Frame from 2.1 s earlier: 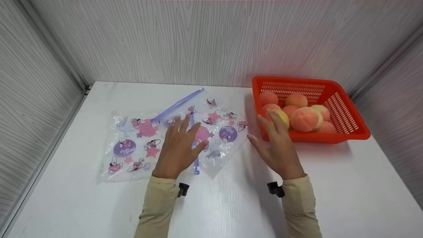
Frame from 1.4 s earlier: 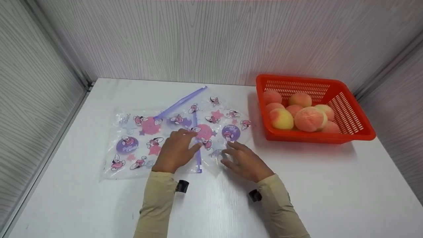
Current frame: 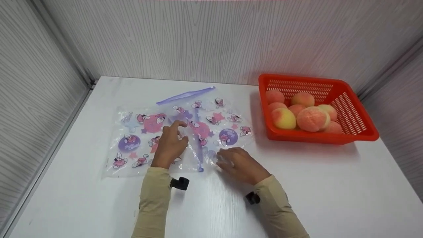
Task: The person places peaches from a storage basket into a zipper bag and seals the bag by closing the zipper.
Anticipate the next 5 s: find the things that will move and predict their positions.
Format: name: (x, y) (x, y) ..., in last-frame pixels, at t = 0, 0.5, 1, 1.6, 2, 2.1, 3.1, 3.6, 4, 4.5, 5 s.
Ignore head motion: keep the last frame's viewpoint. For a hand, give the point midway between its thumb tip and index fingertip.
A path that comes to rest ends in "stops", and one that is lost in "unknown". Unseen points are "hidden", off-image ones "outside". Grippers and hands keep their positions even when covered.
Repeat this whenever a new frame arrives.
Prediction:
clear printed zipper bag with purple seal: (204, 129) (204, 130) (203, 130) (202, 131) (199, 130) (200, 130) (196, 135) stops
left hand: (184, 128) (176, 127) (174, 126) (205, 134) (218, 146) (218, 146) (213, 152) (212, 152) (212, 153) (213, 152) (210, 155)
right hand: (214, 157) (223, 148) (235, 147) (230, 150) (224, 153) (223, 154) (219, 155) (225, 153) (224, 157) (220, 161) (226, 153)

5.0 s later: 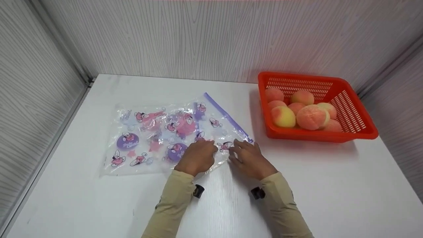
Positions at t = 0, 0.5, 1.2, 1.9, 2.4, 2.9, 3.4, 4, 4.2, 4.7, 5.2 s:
clear printed zipper bag with purple seal: (196, 136) (195, 136) (191, 137) (187, 136) (187, 137) (187, 136) (187, 137) (190, 137) (191, 137) (194, 138) (195, 140)
left hand: (209, 153) (214, 151) (215, 150) (215, 153) (212, 154) (220, 151) (221, 151) (224, 132) (226, 131) (228, 125) (227, 127)
right hand: (226, 151) (224, 153) (220, 156) (215, 162) (234, 135) (236, 134) (234, 134) (232, 131) (230, 131) stops

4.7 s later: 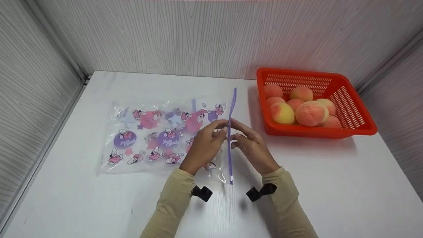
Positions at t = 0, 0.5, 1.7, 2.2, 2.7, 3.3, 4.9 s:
clear printed zipper bag with purple seal: (192, 135) (193, 137) (202, 138) (207, 136) (210, 134) (211, 131) (212, 135)
left hand: (226, 122) (225, 124) (206, 126) (188, 128) (188, 124) (191, 124) (217, 124)
right hand: (230, 124) (228, 125) (236, 130) (247, 127) (250, 123) (252, 122) (260, 120)

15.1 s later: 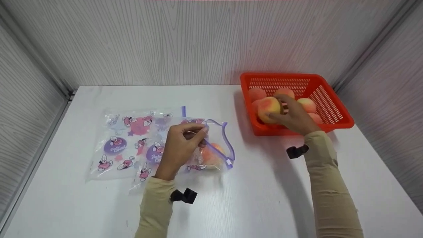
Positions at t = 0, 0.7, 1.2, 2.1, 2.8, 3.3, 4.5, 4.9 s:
clear printed zipper bag with purple seal: (187, 151) (187, 151) (187, 150) (187, 150) (187, 150) (187, 150) (198, 142) (198, 142)
yellow peach with red blush: (269, 110) (244, 117) (229, 128) (224, 132) (211, 133) stops
left hand: (205, 127) (204, 126) (204, 126) (205, 126) (202, 124) (201, 124) (192, 119) (191, 117)
right hand: (265, 104) (249, 110) (234, 120) (228, 127) (227, 129) (225, 144) (232, 123) (234, 120)

